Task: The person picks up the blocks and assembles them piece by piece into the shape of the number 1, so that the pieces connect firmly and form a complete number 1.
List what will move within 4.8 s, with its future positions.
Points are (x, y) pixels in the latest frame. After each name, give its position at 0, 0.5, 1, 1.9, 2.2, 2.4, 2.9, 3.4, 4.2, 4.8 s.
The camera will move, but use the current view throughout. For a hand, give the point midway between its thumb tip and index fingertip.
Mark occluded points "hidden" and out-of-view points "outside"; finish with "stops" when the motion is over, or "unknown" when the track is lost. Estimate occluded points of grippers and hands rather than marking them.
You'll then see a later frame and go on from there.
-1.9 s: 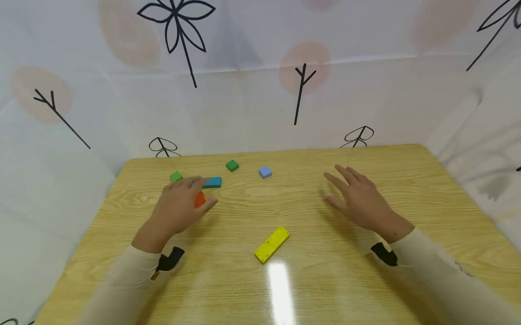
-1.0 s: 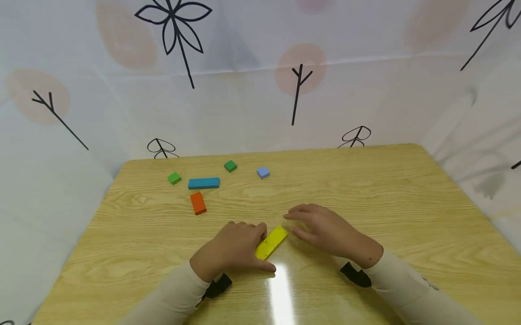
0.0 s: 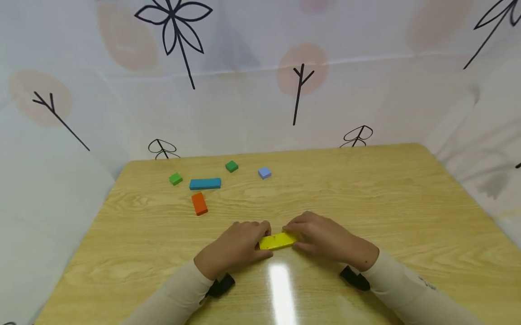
left hand: (278, 249) (278, 247) (278, 246) (262, 213) (240, 196) (229, 191) (212, 190) (206, 195) (206, 200) (211, 200)

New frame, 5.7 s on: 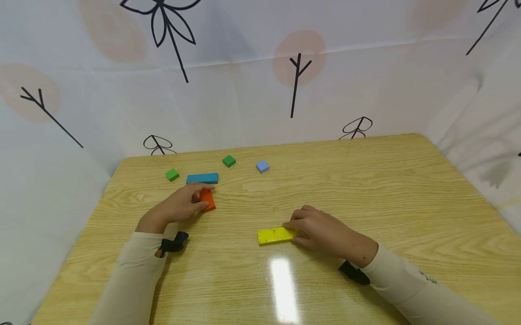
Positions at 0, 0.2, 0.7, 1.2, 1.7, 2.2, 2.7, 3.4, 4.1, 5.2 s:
red-orange rectangular block: (208, 200) (207, 200) (211, 202) (216, 201) (223, 202) (226, 203) (229, 204) (239, 205) (259, 207) (271, 212)
left hand: (218, 196) (216, 196) (220, 197) (225, 197) (232, 199) (235, 200) (238, 201) (249, 201) (269, 205) (280, 209)

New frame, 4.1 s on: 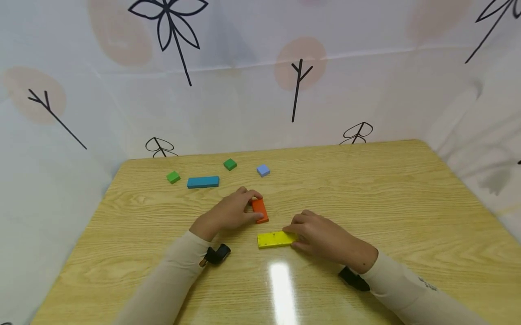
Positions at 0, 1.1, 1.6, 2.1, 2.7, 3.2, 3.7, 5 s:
red-orange rectangular block: (260, 210) (271, 216) (274, 218) (276, 220) stops
left hand: (270, 208) (281, 213) (285, 216) (287, 218) (287, 217) (286, 218) (287, 219) (280, 212)

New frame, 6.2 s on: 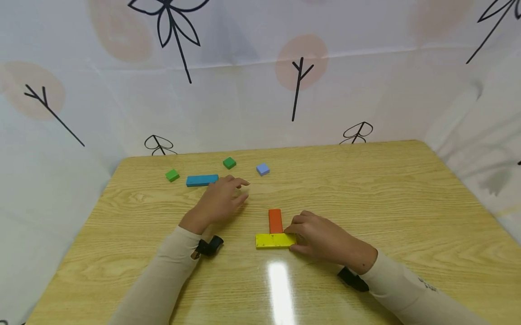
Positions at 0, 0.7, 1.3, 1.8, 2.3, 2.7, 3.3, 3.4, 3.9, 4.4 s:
long blue block: (202, 181) (202, 181) (204, 180) (206, 181) (210, 182) (219, 185) (228, 187) (229, 187) (233, 189) (235, 189)
left hand: (255, 191) (224, 176) (217, 178) (219, 180) (223, 183) (232, 186) (239, 189) (240, 190) (244, 191) (247, 192)

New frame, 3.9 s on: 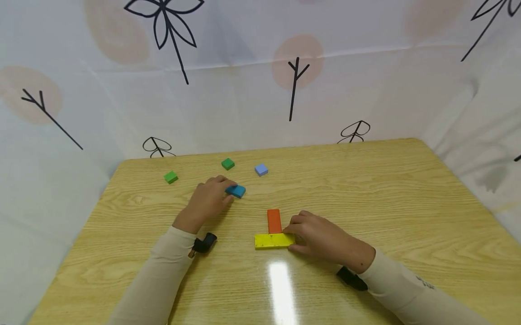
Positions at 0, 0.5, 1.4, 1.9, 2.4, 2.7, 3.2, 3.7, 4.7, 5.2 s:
long blue block: (231, 189) (234, 189) (239, 191) (247, 193) (255, 194) (259, 192) (263, 191) (266, 192) (270, 193) (271, 194)
left hand: (242, 191) (245, 192) (246, 193) (254, 194) (264, 195) (268, 194) (273, 195) (276, 196) (282, 203) (282, 203)

